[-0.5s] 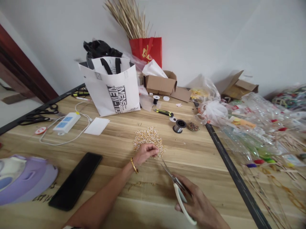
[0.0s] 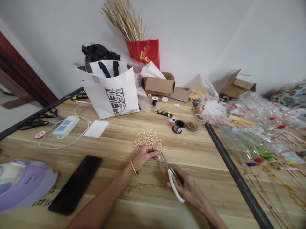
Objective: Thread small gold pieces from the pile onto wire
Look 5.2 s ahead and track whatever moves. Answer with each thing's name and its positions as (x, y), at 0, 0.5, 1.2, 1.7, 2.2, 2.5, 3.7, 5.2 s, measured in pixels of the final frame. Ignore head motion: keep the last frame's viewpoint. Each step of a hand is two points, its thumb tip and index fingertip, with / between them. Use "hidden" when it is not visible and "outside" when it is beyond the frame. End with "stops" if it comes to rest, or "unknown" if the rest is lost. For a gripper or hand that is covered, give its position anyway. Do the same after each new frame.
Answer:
right hand: (168, 183)/(166, 168) (169, 179)/(167, 163) (171, 177)/(166, 165) stops

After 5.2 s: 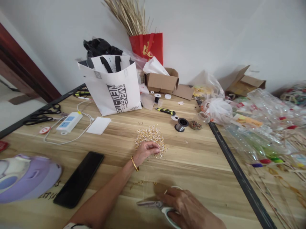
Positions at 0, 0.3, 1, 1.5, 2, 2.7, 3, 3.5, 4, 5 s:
thin beading wire: (161, 150) (161, 150) (162, 153) (161, 153) (161, 154) (163, 153) (162, 153) (160, 160) (158, 161) (158, 164)
left hand: (161, 151)/(160, 149) (161, 151)/(160, 150) (162, 152)/(159, 152) (163, 155)/(159, 156) (163, 156)/(159, 156) (163, 156)/(161, 156) (161, 155)/(160, 157) (155, 162)/(156, 165) (153, 163)/(154, 164) (152, 152)/(151, 153)

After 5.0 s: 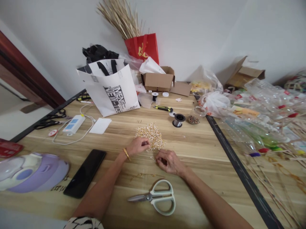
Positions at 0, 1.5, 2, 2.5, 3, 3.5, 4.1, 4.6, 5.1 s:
thin beading wire: (155, 158) hidden hidden hidden hidden hidden (162, 146) (161, 148) (159, 148)
left hand: (150, 147)/(150, 148) (156, 151)/(157, 153) (156, 151)/(157, 153) (156, 151)/(157, 153) (156, 150)/(157, 152) (156, 150)/(157, 151) (158, 150)/(159, 151) (161, 148)/(161, 153) (159, 146)/(158, 151)
right hand: (159, 161)/(157, 162) (166, 146)/(164, 147) (171, 145)/(168, 139) (168, 146)/(167, 148) (168, 146)/(167, 148) (169, 146)/(168, 146) (167, 147)/(167, 148) (159, 150)/(161, 153) (161, 153)/(160, 152)

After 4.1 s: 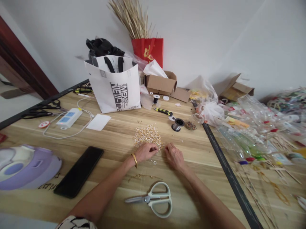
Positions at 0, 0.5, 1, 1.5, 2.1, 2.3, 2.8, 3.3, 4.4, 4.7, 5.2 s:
thin beading wire: (162, 148) (161, 150) (160, 150) (162, 149) (165, 149) (165, 150) (161, 149) (161, 152) (162, 155) stops
right hand: (166, 149)/(165, 151) (160, 152)/(161, 155) (161, 155)/(160, 154) (167, 150)/(164, 152) (175, 154)/(173, 156) (176, 156)/(173, 157) (163, 160)/(159, 149) (162, 154)/(161, 155) (165, 157)/(162, 158) stops

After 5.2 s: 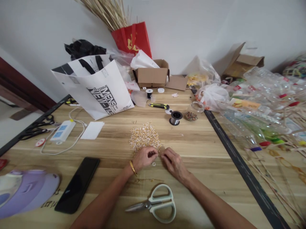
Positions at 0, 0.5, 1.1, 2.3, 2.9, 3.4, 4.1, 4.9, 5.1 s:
left hand: (157, 155)/(157, 157) (149, 160)/(149, 162) (144, 161)/(144, 164) (150, 162)/(151, 164) (149, 152)/(150, 154) (151, 152)/(152, 152) (149, 148)/(151, 150) (149, 153)/(150, 154) (149, 160)/(150, 161)

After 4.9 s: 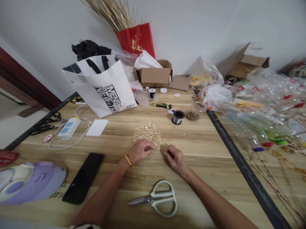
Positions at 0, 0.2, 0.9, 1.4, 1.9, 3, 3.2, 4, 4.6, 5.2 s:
small pale ring bead: (153, 160) (153, 160) (155, 154) (158, 153) stops
left hand: (152, 150)/(153, 151) (152, 157)/(152, 158) (155, 155)/(154, 156) (158, 155)/(159, 154) stops

